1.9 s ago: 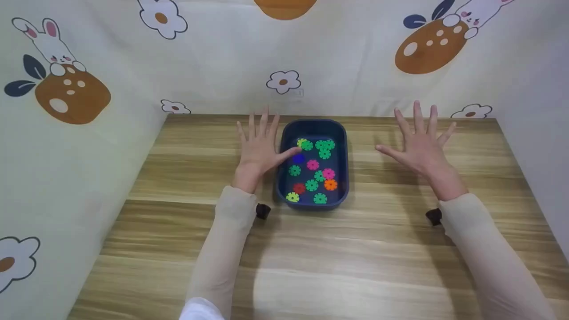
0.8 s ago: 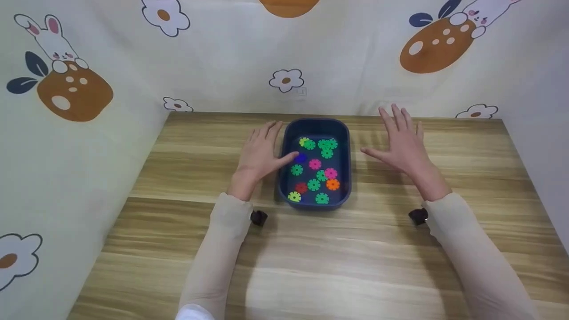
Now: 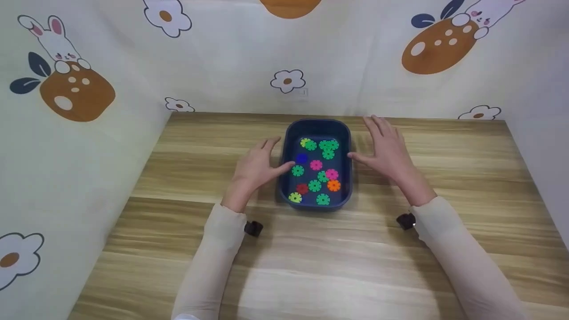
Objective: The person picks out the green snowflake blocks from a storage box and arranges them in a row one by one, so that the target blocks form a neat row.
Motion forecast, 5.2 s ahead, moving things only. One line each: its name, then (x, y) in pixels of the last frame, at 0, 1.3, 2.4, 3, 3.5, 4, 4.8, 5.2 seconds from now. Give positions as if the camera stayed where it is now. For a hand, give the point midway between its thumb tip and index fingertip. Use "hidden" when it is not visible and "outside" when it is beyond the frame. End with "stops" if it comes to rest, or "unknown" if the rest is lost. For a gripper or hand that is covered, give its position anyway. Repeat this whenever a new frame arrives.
green snowflake block: (298, 171) (298, 171) (298, 171) (298, 171) (298, 177) (299, 184) (297, 185) (297, 180)
left hand: (283, 153) (285, 181) stops
right hand: (353, 139) (321, 151) (295, 168) (294, 175) (295, 182) (296, 186) (293, 183) (292, 178)

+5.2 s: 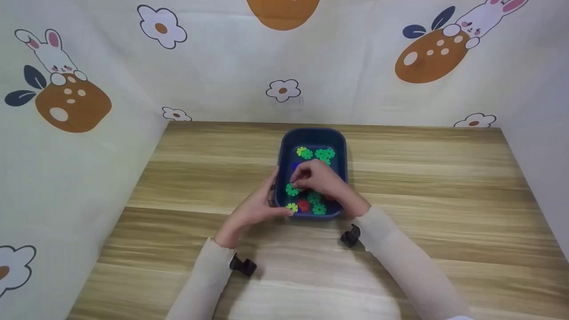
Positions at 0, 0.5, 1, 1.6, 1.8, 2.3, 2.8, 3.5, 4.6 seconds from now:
green snowflake block: (292, 189) (293, 184) (296, 176) (303, 166) (305, 163) (312, 154) (321, 149) (332, 143) (345, 139)
right hand: (288, 187) (289, 181) (293, 172) (301, 163) (304, 160) (312, 152) (320, 146) (332, 141) (346, 139)

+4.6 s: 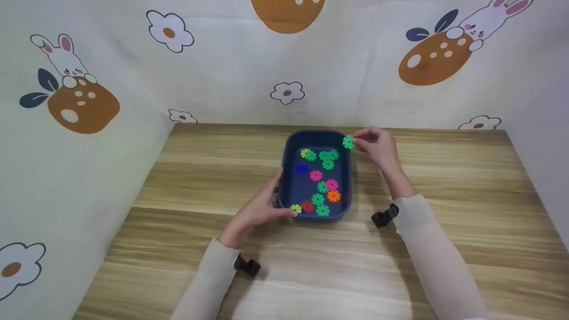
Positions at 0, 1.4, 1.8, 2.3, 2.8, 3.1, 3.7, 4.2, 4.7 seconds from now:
green snowflake block: (349, 141) (359, 147) (360, 151) (362, 155) stops
right hand: (350, 141) (362, 146) (364, 150) (364, 156) (365, 159) (367, 158) (369, 154) (369, 150) (366, 147)

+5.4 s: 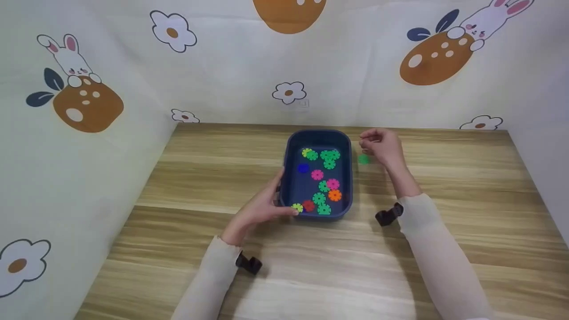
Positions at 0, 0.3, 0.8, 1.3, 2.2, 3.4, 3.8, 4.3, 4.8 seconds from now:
green snowflake block: (312, 155) (312, 155) (312, 155) (312, 155) (312, 155) (307, 170) (305, 175) (306, 177) (305, 171)
right hand: (358, 142) (353, 140) (343, 140) (333, 142) (312, 150) (306, 173) (304, 176) (305, 175) (302, 168)

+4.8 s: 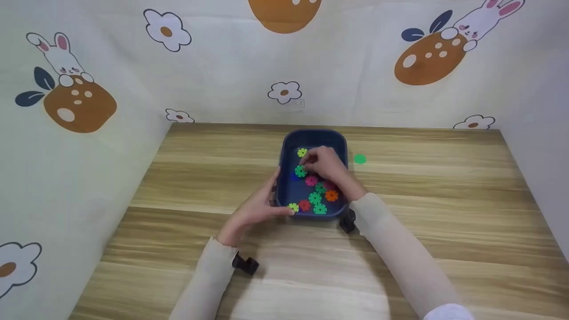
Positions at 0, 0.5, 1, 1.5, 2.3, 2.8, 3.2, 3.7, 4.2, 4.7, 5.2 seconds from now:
green snowflake block: (300, 171) (299, 165) (304, 160) (311, 155) (329, 147) (347, 145) (361, 147) (371, 151) (375, 155) stops
right hand: (298, 168) (298, 162) (303, 157) (310, 153) (329, 145) (348, 144) (362, 146) (374, 151) (376, 156) stops

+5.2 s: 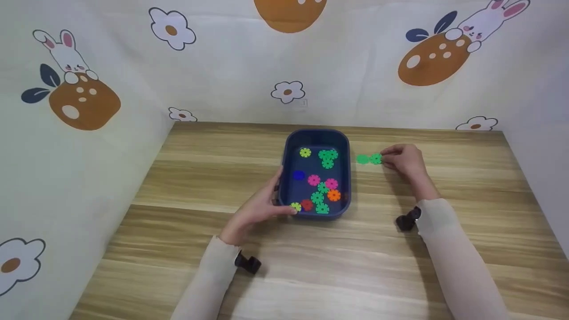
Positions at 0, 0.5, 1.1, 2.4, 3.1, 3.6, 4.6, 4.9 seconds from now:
right hand: (379, 159) (380, 158) (379, 155) (362, 153) (342, 156) (319, 165) (309, 199) (309, 203)

